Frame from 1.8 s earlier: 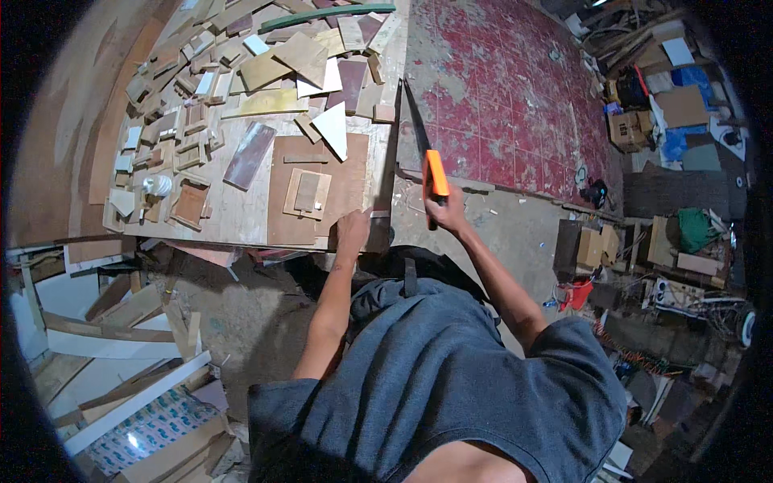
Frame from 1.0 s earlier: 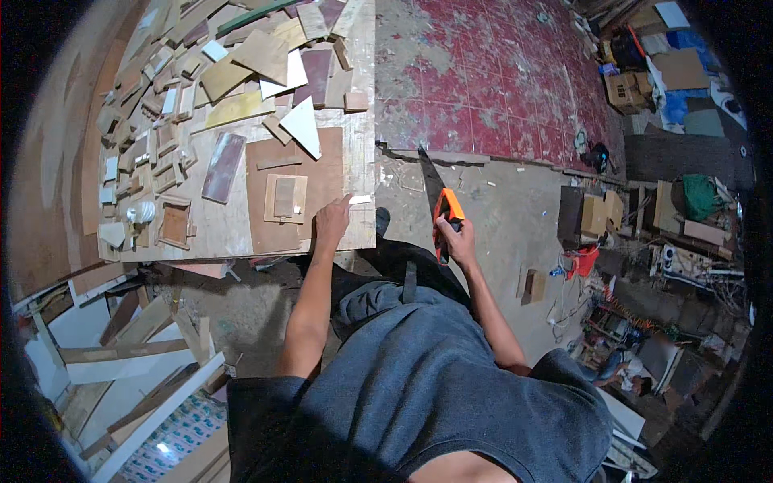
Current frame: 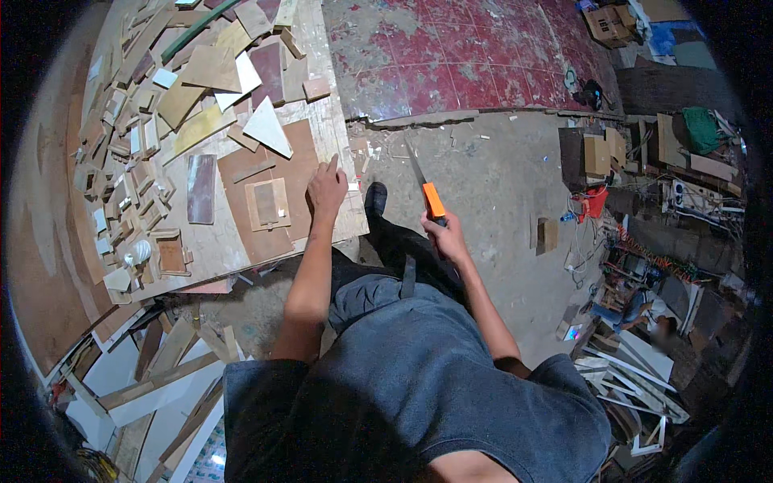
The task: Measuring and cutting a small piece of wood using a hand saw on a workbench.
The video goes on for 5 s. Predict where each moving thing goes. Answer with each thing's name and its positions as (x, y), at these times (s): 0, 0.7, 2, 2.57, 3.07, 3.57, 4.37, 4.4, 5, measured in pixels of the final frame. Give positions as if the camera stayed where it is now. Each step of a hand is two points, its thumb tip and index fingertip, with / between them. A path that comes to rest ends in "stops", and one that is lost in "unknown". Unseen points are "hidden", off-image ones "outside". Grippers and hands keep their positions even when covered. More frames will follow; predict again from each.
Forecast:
hand saw with orange handle: (429, 193) (400, 183) (368, 177) (372, 178) (371, 178) (377, 176) (385, 198) (385, 199) (376, 197)
left hand: (338, 171)/(335, 156) (349, 192)/(349, 183) (348, 161)/(348, 142) (342, 165)/(341, 147) stops
right hand: (421, 217)/(424, 217) (391, 198)/(394, 201) (360, 191)/(365, 193) (365, 190)/(369, 193) (364, 191)/(367, 193) (373, 187)/(378, 194) (391, 213)/(390, 229) (390, 215)/(389, 231) (376, 220)/(379, 235)

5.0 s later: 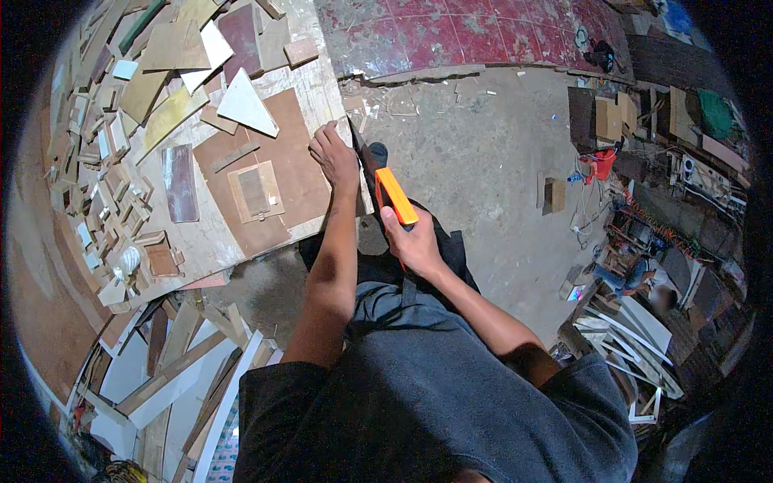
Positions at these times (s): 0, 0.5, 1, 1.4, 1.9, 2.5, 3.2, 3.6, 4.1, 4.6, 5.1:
hand saw with orange handle: (383, 181) (378, 179) (365, 170) (377, 163) (375, 161) (366, 178) (369, 156) (381, 169) stops
right hand: (384, 210)/(387, 224) (374, 208)/(379, 226) (358, 198)/(366, 217) (375, 188)/(380, 204) (372, 186)/(380, 208) (354, 210)/(365, 225) (360, 189)/(372, 195) (373, 203)/(381, 212) stops

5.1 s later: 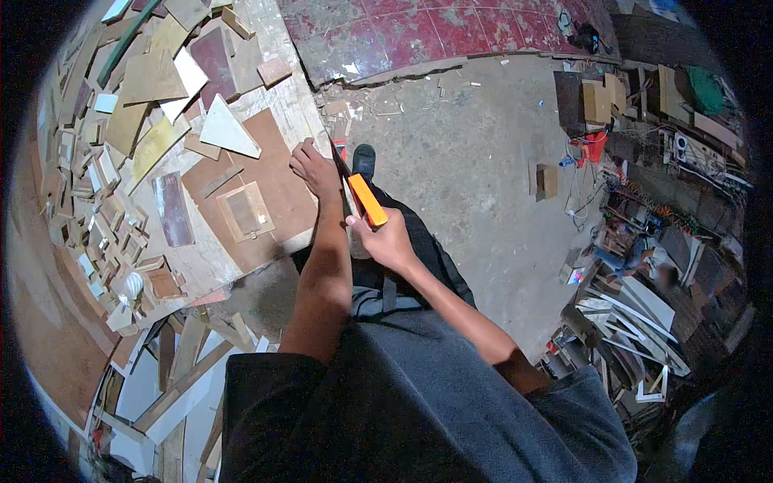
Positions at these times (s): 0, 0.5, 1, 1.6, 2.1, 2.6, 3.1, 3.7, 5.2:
hand saw with orange handle: (358, 185) (356, 190) (362, 194) (360, 199) (355, 192) (364, 199) (362, 195) (359, 170) (360, 193)
right hand: (352, 220)/(361, 228) (351, 226)/(360, 233) (352, 225)/(363, 233) (355, 227)/(366, 238) (352, 229)/(364, 241) (359, 231)/(372, 244) (356, 228)/(367, 238) (356, 174)/(367, 189) (358, 226)/(364, 237)

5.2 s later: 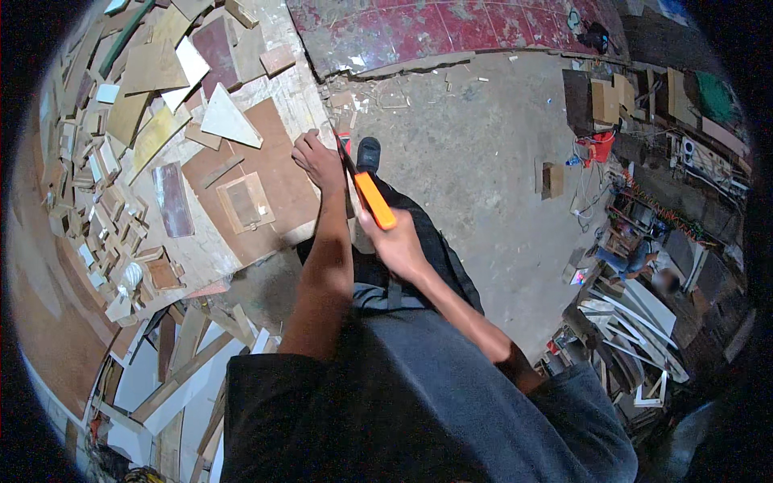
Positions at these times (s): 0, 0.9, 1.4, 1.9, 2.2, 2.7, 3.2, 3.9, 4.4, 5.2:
hand saw with orange handle: (365, 185) (374, 204) (406, 175) (424, 155) (420, 158) (420, 160) (396, 172) (432, 173) (431, 179) (444, 180)
small white wood strip: hidden hidden hidden hidden (337, 174) (344, 182) (360, 221) (409, 237) (404, 233) (420, 236)
left hand: (322, 144)/(315, 129) (322, 150)/(317, 135) (321, 148)/(317, 132) (326, 166)/(323, 157) (336, 174)/(332, 168) (342, 183)/(337, 178) (360, 227)/(355, 217) (395, 240)/(393, 231) (381, 223)/(381, 223) (402, 233)/(400, 230)
right hand: (361, 218)/(367, 230) (372, 225)/(376, 236) (410, 201)/(410, 221) (423, 183)/(426, 204) (419, 182)/(421, 201) (417, 183)/(421, 199) (385, 226)/(393, 214) (420, 235)/(425, 225) (423, 237)/(431, 227) (436, 237)/(445, 228)

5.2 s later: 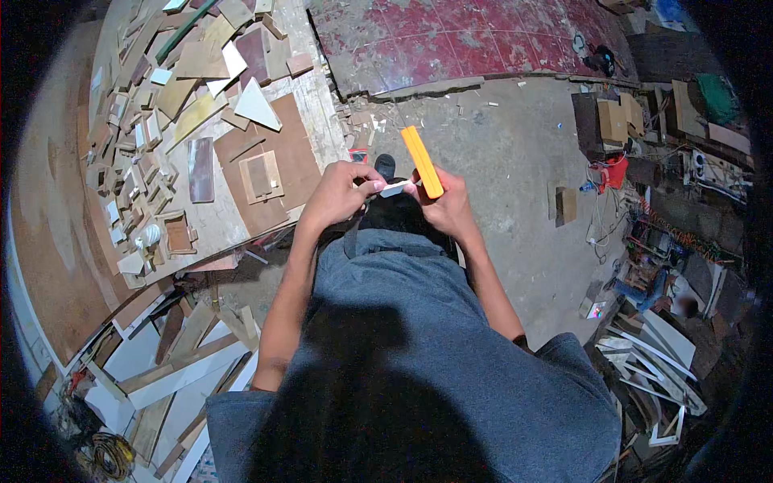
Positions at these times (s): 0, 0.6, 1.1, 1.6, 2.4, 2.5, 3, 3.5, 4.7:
hand saw with orange handle: (412, 136) (413, 145) (423, 142) (435, 135) (404, 144) (403, 143) (416, 135) (414, 134) (430, 127)
small white wood strip: (395, 188) (397, 191) (401, 186) (412, 178) (395, 193) (393, 192) (399, 184) (399, 185) (414, 170)
left hand: (379, 186)/(379, 186) (381, 182)/(382, 188) (371, 165)/(376, 173) (388, 169)/(392, 169) (375, 182)/(375, 194) (370, 179)/(370, 194) (377, 190)/(379, 188) (378, 189)/(379, 189) (388, 186)/(383, 198)
right hand: (407, 187)/(416, 181) (411, 195)/(419, 188) (416, 192)/(425, 189) (426, 179)/(433, 178) (409, 195)/(417, 188) (408, 194)/(416, 187) (414, 184)/(423, 179) (413, 182)/(421, 177) (432, 164)/(431, 164)

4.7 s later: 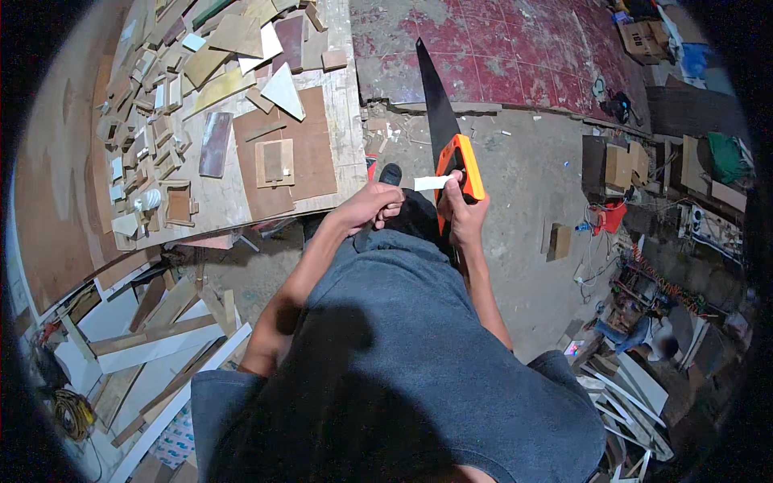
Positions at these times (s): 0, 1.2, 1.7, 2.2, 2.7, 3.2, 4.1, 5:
hand saw with orange handle: (454, 145) (444, 143) (446, 139) (444, 141) (445, 142) (428, 145) (424, 149) (436, 150)
small white wood strip: (431, 182) (416, 186) (412, 178) (409, 182) (414, 180) (405, 197) (401, 201) (411, 197)
left hand: (403, 194)/(396, 204) (396, 187)/(395, 181) (393, 180)/(391, 174) (376, 182)/(378, 182) (394, 168)/(397, 174) (397, 192)/(398, 194) (407, 192)/(408, 191) (403, 190)/(402, 192)
right hand: (450, 180)/(448, 180) (431, 182)/(433, 184) (427, 178)/(430, 179) (427, 180)/(430, 181) (429, 178)/(432, 180) (420, 190)/(424, 189) (413, 194)/(421, 192) (424, 192)/(428, 191)

